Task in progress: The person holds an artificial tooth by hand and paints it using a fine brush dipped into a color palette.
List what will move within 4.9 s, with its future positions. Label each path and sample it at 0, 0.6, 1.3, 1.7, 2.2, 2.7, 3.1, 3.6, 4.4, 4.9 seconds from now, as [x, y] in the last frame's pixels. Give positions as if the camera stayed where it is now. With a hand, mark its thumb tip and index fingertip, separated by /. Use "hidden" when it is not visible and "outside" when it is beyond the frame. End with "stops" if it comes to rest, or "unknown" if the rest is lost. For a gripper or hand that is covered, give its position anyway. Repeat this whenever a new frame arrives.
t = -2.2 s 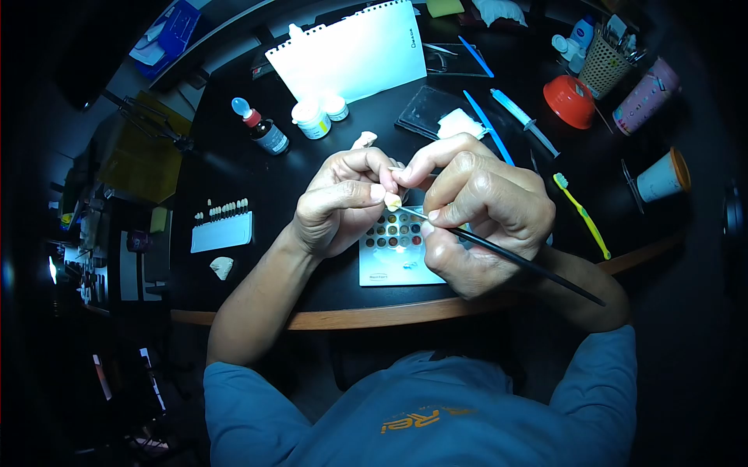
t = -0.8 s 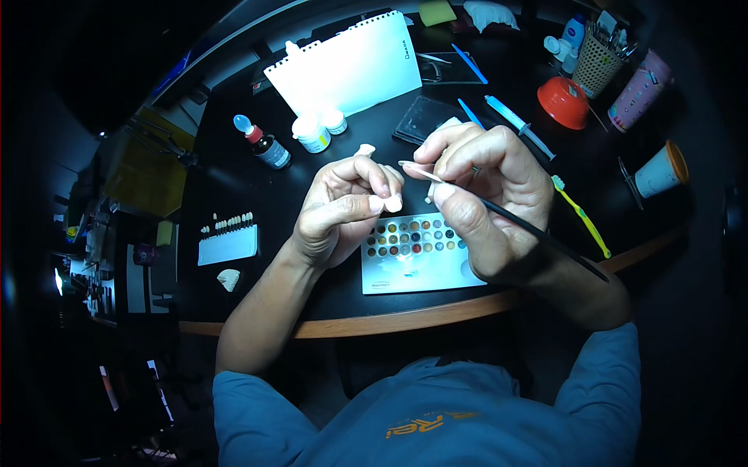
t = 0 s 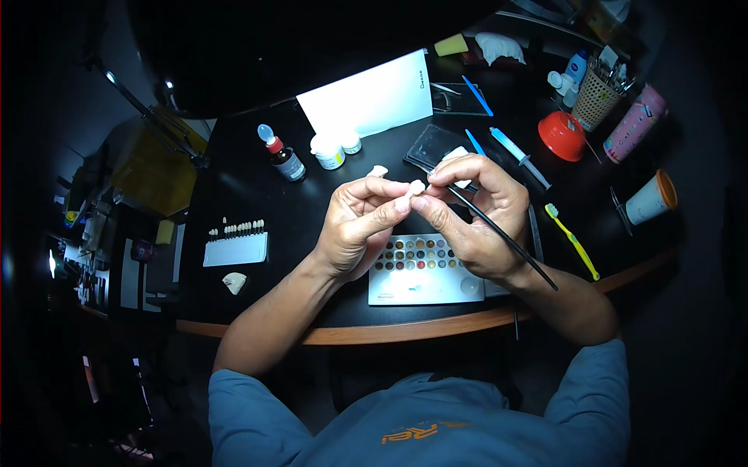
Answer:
small ivory artificial tooth: [416, 188] [409, 182] [422, 201] [429, 209] stops
fine black-handled paintbrush: [493, 226] [481, 219] [498, 241] [506, 254] [509, 252] [509, 271] stops
left hand: [397, 209]/[408, 191] [403, 204]/[406, 181] [417, 216]/[418, 203] [419, 219]/[418, 210] [421, 222]/[422, 213] stops
right hand: [420, 205]/[432, 186] [432, 196]/[435, 179] [459, 222]/[466, 214] [457, 232]/[469, 231] [462, 227]/[471, 231] [452, 236]/[468, 235] stops

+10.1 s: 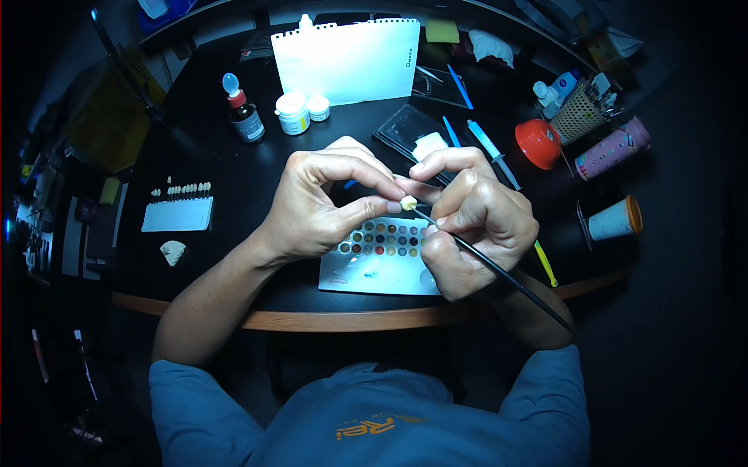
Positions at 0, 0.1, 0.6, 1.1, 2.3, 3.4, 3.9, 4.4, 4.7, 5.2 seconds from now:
small ivory artificial tooth: [408, 203] [408, 203] [397, 165] [395, 161] [398, 165] [395, 158] [400, 165] [406, 178] [406, 184] [408, 188]
fine black-handled paintbrush: [497, 269] [497, 270] [455, 257] [441, 263] [475, 257] [460, 259] [498, 237] [511, 218] [512, 194] [512, 191]
left hand: [390, 211]/[396, 203] [391, 211]/[395, 202] [388, 183]/[387, 173] [385, 178]/[387, 167] [386, 186]/[389, 169] [383, 175]/[389, 167] [389, 184]/[389, 173] [395, 194]/[393, 189] [391, 202]/[393, 195] [393, 206]/[394, 197]
right hand: [430, 230]/[451, 233] [430, 232]/[450, 231] [412, 217]/[425, 215] [399, 225]/[410, 225] [422, 206]/[440, 210] [410, 218]/[422, 213] [439, 208]/[448, 200] [446, 201]/[457, 205] [451, 185]/[463, 197] [437, 182]/[463, 192]

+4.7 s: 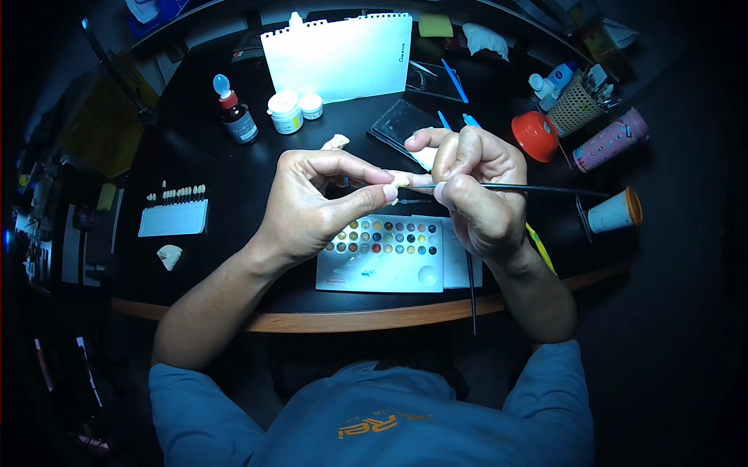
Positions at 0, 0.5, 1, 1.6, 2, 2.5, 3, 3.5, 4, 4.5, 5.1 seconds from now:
small ivory artificial tooth: [401, 180] [403, 184] [402, 184] [391, 169] [383, 156] [384, 160] [387, 164] [383, 165] [397, 190] [402, 210] [403, 210]
fine black-handled paintbrush: [510, 188] [509, 184] [510, 186] [497, 221] [497, 190] [487, 187] [480, 152] [464, 227] [495, 179] [501, 202] [505, 204]
left hand: [386, 199]/[388, 191] [388, 203]/[389, 193] [389, 202]/[388, 193] [378, 185]/[380, 177] [370, 172]/[375, 158] [372, 174]/[374, 160] [374, 178]/[375, 172] [376, 183]/[375, 170] [388, 203]/[384, 192] [387, 223]/[385, 210] [383, 220]/[383, 212]
right hand: [446, 180]/[459, 192] [432, 178]/[459, 187] [434, 176]/[465, 186] [441, 201]/[453, 201] [468, 227]/[460, 216] [461, 226]/[454, 219] [452, 198]/[458, 190] [415, 217]/[407, 205] [444, 179]/[444, 175] [446, 208]/[457, 208] [443, 208]/[456, 210]

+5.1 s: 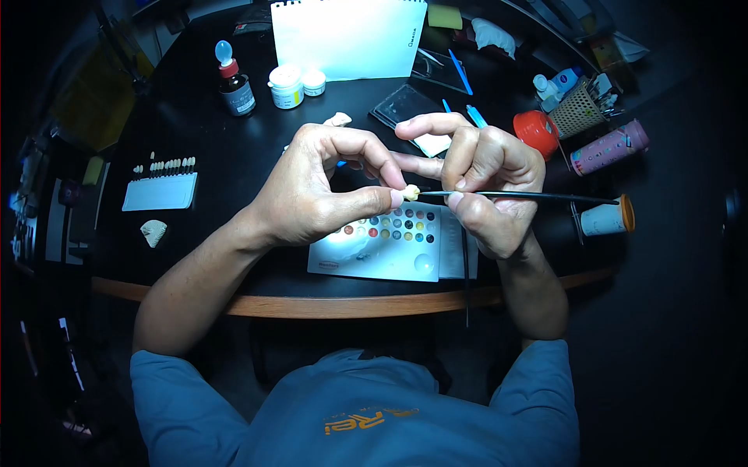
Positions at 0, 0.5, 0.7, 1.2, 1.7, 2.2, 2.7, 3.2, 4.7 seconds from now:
small ivory artificial tooth: [410, 193] [411, 193] [411, 193] [417, 195] [416, 196] [417, 195] [417, 196] [417, 197] [410, 170]
fine black-handled paintbrush: [519, 195] [520, 195] [521, 196] [535, 201] [538, 225] [536, 227] [537, 233] [537, 233] [469, 267]
left hand: [389, 201]/[389, 193] [390, 204]/[389, 196] [391, 205]/[390, 196] [399, 207]/[397, 200] [399, 208]/[396, 199] [399, 210]/[398, 198] [400, 210]/[397, 198] [402, 211]/[400, 199] [397, 185]/[394, 150]
right hand: [455, 194]/[469, 196] [454, 192]/[468, 194] [454, 193]/[469, 196] [474, 197]/[486, 199] [467, 208]/[483, 205] [463, 212]/[486, 213] [463, 211]/[486, 216] [464, 211]/[482, 214] [435, 234]/[450, 242]

